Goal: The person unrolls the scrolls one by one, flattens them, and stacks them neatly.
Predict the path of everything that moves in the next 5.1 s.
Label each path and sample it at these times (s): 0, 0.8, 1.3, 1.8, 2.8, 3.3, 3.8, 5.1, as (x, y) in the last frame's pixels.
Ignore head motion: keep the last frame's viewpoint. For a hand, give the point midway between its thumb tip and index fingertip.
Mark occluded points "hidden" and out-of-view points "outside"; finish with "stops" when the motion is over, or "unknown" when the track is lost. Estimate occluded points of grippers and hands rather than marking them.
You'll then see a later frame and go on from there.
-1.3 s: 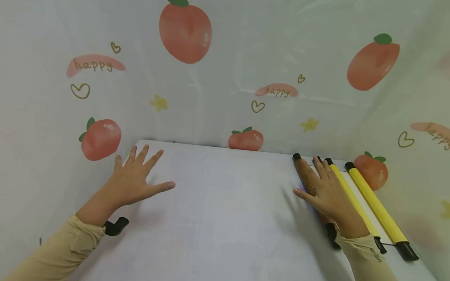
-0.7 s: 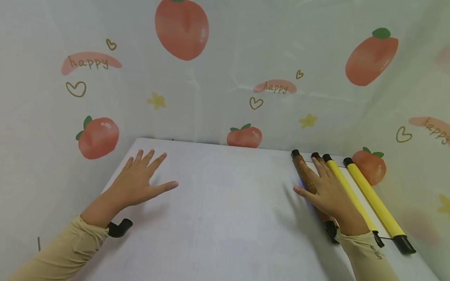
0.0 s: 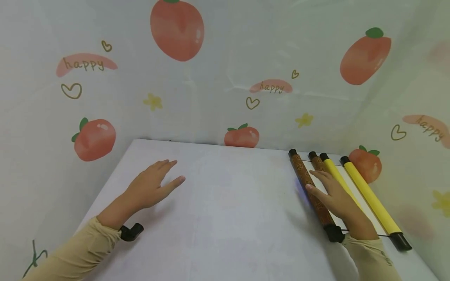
left hand: (176, 171) (199, 174) (220, 179) (238, 186) (284, 203) (299, 204) (312, 209) (316, 207)
right hand: (308, 180) (325, 186) (332, 188) (334, 191) (339, 195) (337, 195) (334, 196) (322, 195)

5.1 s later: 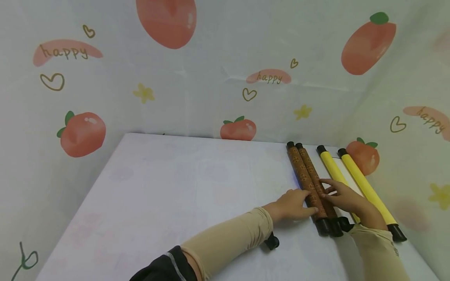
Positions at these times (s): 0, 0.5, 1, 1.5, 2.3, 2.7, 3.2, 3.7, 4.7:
brown patterned scroll: (310, 183) (302, 182) (290, 183) (277, 183) (256, 185) (241, 185) (226, 186) stops
left hand: (314, 202) (305, 199) (289, 195) (275, 193) (252, 195) (236, 196) (219, 198) stops
right hand: (320, 190) (312, 190) (298, 191) (285, 191) (260, 192) (245, 191) (230, 192) (226, 192) (229, 196)

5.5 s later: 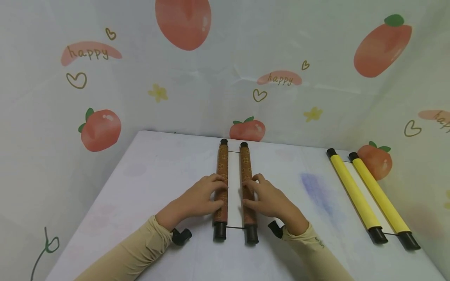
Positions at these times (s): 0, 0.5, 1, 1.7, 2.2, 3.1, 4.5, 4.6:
left hand: (224, 196) (222, 197) (218, 199) (213, 192) (210, 192) (206, 189) (189, 181) (189, 180)
right hand: (241, 194) (246, 193) (248, 193) (251, 191) (255, 190) (262, 190) (275, 187) (276, 187)

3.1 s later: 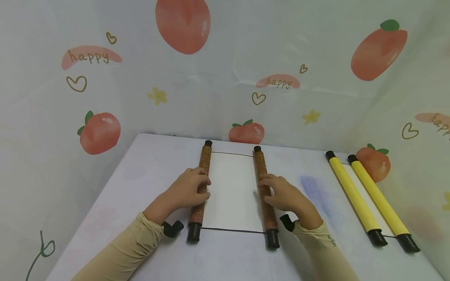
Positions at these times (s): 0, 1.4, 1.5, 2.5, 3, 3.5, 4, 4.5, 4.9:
left hand: (206, 191) (188, 183) (189, 183) (186, 183) (181, 182) (180, 183) (174, 180) stops
right hand: (261, 193) (274, 189) (275, 189) (285, 192) (286, 193) (284, 193) (292, 192) (296, 193) (303, 192)

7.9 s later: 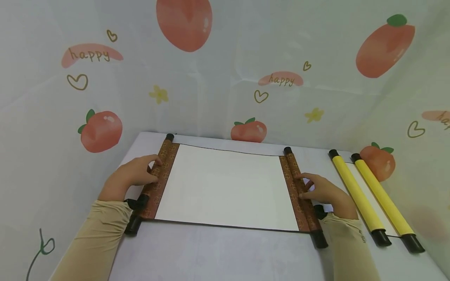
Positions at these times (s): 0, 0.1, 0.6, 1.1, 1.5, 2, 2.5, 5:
left hand: (155, 173) (156, 174) (162, 177) (169, 171) (185, 164) (211, 167) (238, 176) (346, 220)
right hand: (297, 189) (298, 189) (297, 188) (311, 185) (331, 188) (357, 190) (381, 196) unknown

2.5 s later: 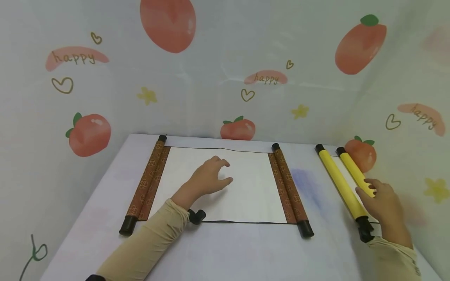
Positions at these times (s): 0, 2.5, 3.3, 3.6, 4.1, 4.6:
yellow scroll: (352, 184) hidden (345, 181) (344, 181) (337, 180) (334, 183)
left hand: (228, 173) (330, 210) (349, 212) (350, 210) (348, 210) (339, 197)

